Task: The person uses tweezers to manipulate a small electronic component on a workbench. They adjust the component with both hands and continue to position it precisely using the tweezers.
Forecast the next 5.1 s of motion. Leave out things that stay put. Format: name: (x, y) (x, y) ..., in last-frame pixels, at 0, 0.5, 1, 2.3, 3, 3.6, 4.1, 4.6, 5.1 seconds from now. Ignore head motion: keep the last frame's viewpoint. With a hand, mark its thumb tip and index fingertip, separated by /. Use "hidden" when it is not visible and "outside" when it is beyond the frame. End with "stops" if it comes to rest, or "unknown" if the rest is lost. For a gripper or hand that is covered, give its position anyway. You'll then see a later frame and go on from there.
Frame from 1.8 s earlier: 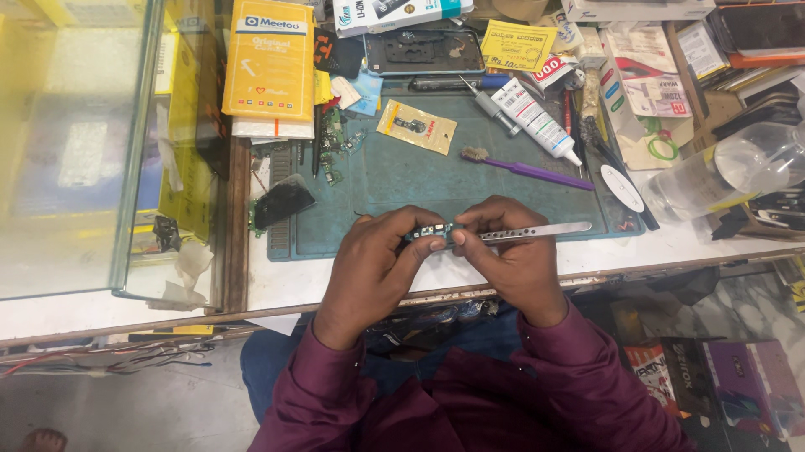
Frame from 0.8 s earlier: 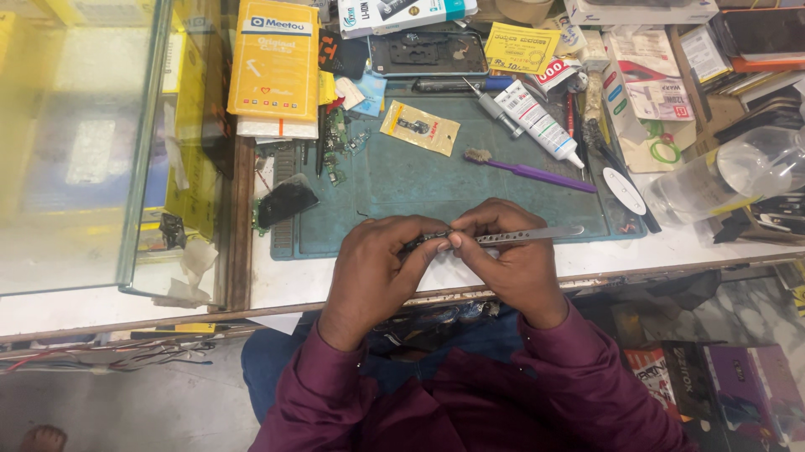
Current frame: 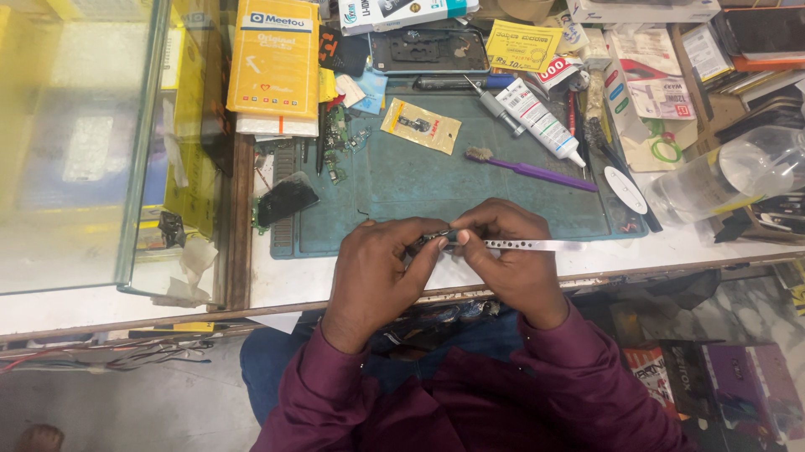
perforated metal tweezers: (519, 245) (531, 230) (524, 233) (520, 233) (522, 234) (518, 235) (522, 242) (522, 235) (521, 234)
right hand: (459, 234)/(460, 226) (483, 227)/(489, 216) (472, 233)/(472, 223) (470, 233)/(466, 226) (469, 234)/(468, 225) (468, 240)/(466, 229) (469, 246)/(469, 233) (473, 239)/(467, 231) (472, 239)/(467, 232)

